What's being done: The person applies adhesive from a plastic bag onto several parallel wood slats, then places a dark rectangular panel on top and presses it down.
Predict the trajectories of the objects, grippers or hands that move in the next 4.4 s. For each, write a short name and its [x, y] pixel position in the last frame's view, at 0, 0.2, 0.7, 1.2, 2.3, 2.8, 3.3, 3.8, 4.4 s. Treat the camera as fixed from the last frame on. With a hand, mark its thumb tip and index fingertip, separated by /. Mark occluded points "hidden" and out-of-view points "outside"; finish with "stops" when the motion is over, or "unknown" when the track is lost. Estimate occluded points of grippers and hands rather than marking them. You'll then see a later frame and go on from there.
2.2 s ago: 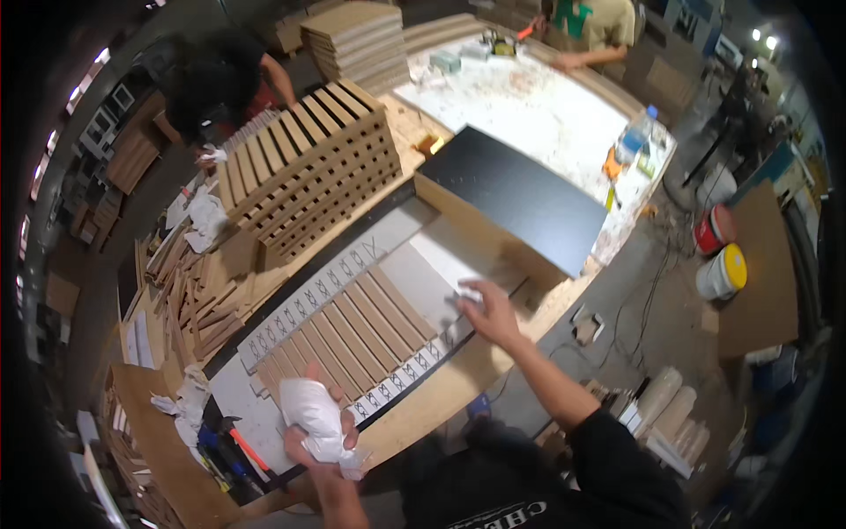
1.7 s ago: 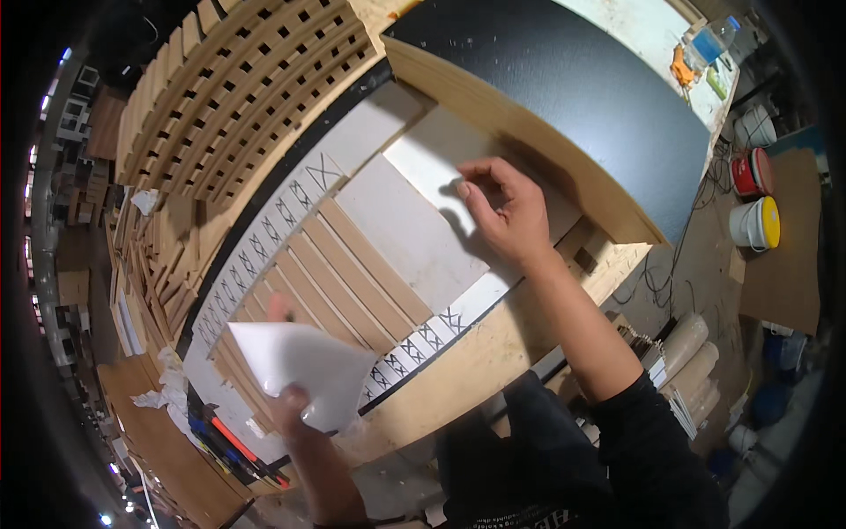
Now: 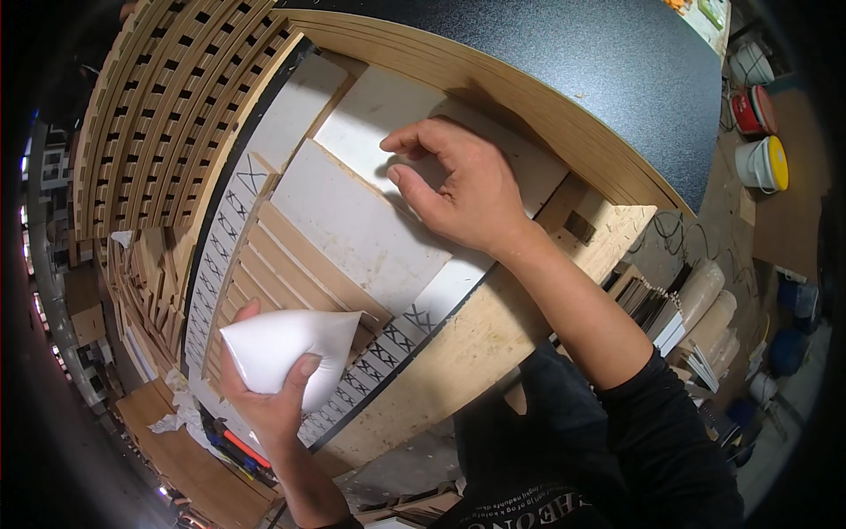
white plastic glue bag: [288, 348] [283, 346] [265, 332] [230, 300] [268, 375] [303, 383] [290, 377] [269, 362] [239, 331]
left hand: [313, 354]/[247, 308] [308, 351]/[242, 305] [287, 333]/[224, 293] [249, 298]/[195, 263] [290, 388]/[211, 346] [337, 394]/[262, 357] [318, 384]/[247, 350] [292, 367]/[227, 335] [258, 332]/[200, 305]

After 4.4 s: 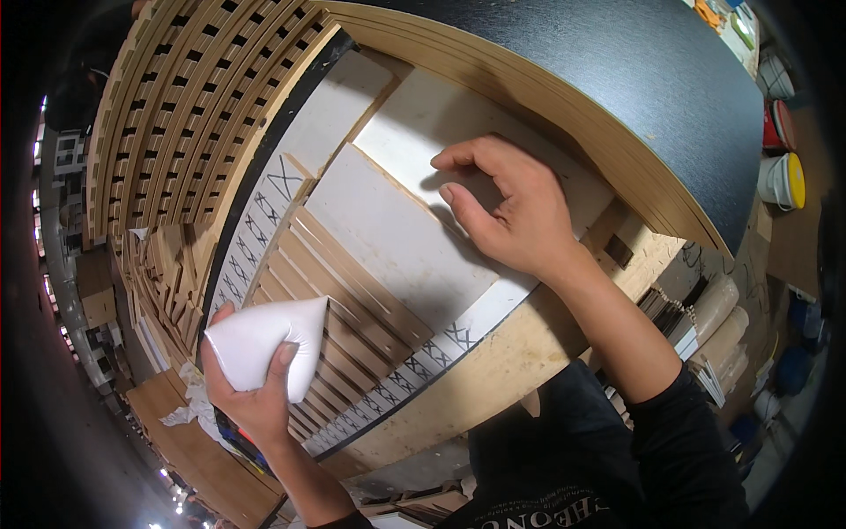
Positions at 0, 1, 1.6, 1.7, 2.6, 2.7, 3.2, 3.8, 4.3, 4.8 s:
white plastic glue bag: [268, 340] [278, 392] [328, 407] [324, 405] [295, 390] [292, 389] [267, 370] [228, 315] [183, 338] [216, 480]
left hand: [289, 342]/[226, 312] [291, 401]/[215, 363] [356, 415]/[282, 381] [352, 413]/[279, 382] [318, 396]/[248, 366] [314, 394]/[246, 365] [286, 370]/[224, 345] [237, 313]/[187, 294] [177, 342]/[168, 321] [192, 430]/[210, 383]

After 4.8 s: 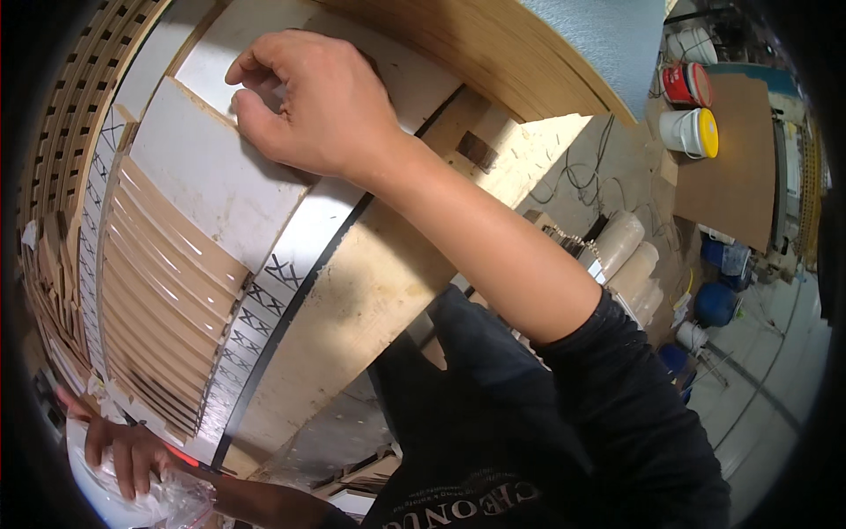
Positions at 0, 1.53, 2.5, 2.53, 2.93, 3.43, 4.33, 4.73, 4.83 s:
white plastic glue bag: [122, 487] [166, 394] [152, 382] [151, 381] [134, 366] [107, 338] [129, 396] [191, 416] [191, 416]
left hand: [89, 435]/[84, 375] [183, 389]/[119, 391] [167, 375]/[109, 381] [166, 374]/[107, 380] [149, 360]/[93, 365] [114, 331]/[71, 333] [121, 403]/[98, 412] [201, 417]/[144, 430] [202, 416]/[145, 429]
right hand: [257, 103]/[256, 87] [270, 91]/[266, 71] [272, 89]/[268, 69] [272, 89]/[268, 69] [274, 88]/[273, 68] stops

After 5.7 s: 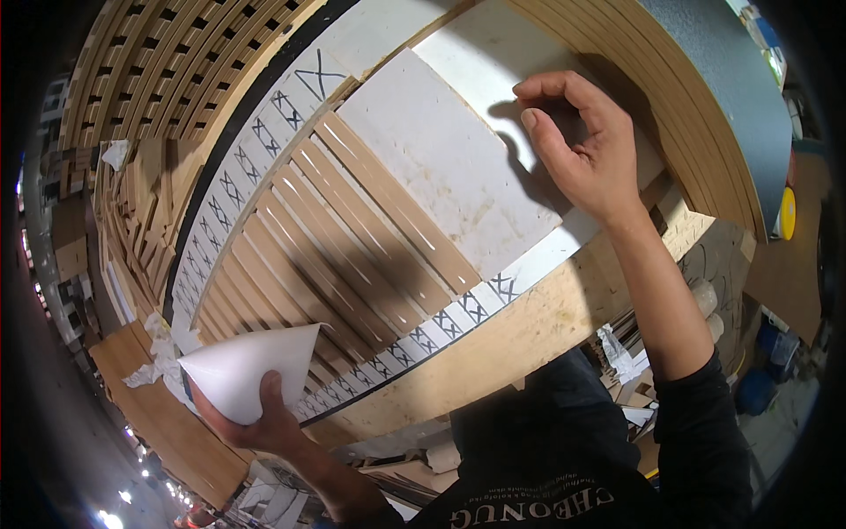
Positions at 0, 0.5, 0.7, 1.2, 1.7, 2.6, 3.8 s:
white plastic glue bag: [251, 370] [213, 322] [198, 303] [174, 298] [273, 409] [261, 396] [197, 313]
left hand: [260, 370]/[191, 370] [218, 324]/[158, 321] [203, 302]/[148, 299] [175, 294]/[132, 304] [281, 415]/[215, 411] [274, 395]/[203, 403] [200, 314]/[149, 315]

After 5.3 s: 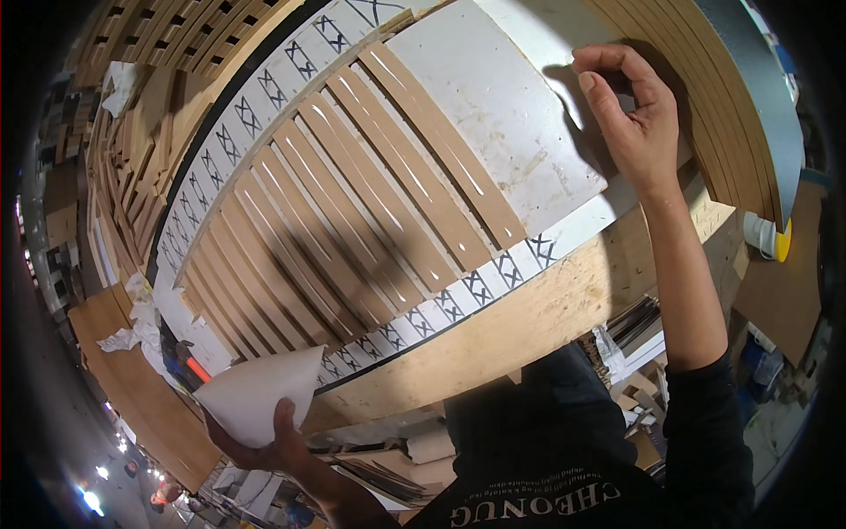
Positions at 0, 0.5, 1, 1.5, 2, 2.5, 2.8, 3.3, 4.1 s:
white plastic glue bag: [262, 394] [235, 378] [200, 340] [169, 284] [153, 287] [246, 409] [257, 404] [229, 390] [176, 317]
left hand: [273, 399]/[199, 398] [241, 384]/[174, 388] [200, 347]/[148, 347] [171, 285]/[122, 281] [153, 288]/[111, 293] [256, 409]/[188, 410] [269, 407]/[197, 407] [238, 394]/[172, 397] [183, 320]/[130, 319]

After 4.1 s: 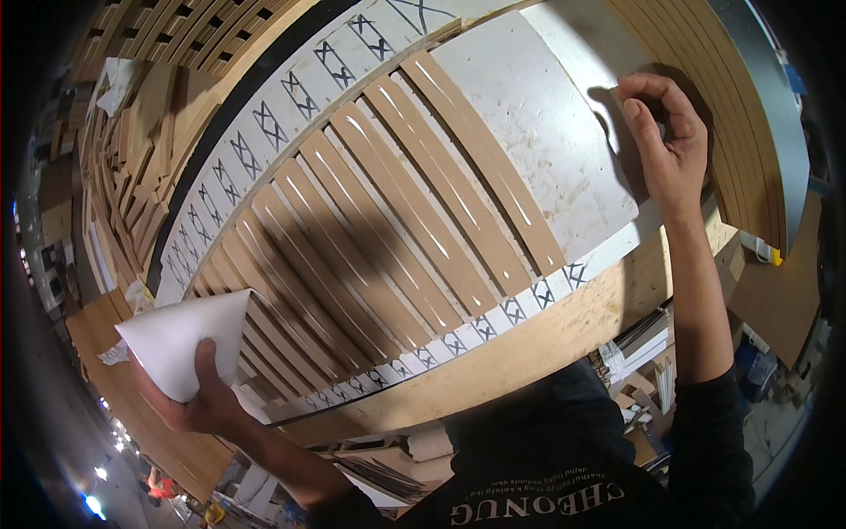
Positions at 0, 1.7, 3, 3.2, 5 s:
white plastic glue bag: [186, 337] [260, 428] [165, 331] [163, 312] [240, 418]
left hand: [194, 340]/[136, 342] [266, 436]/[212, 439] [169, 328]/[123, 337] [160, 304]/[119, 310] [248, 421]/[196, 432]

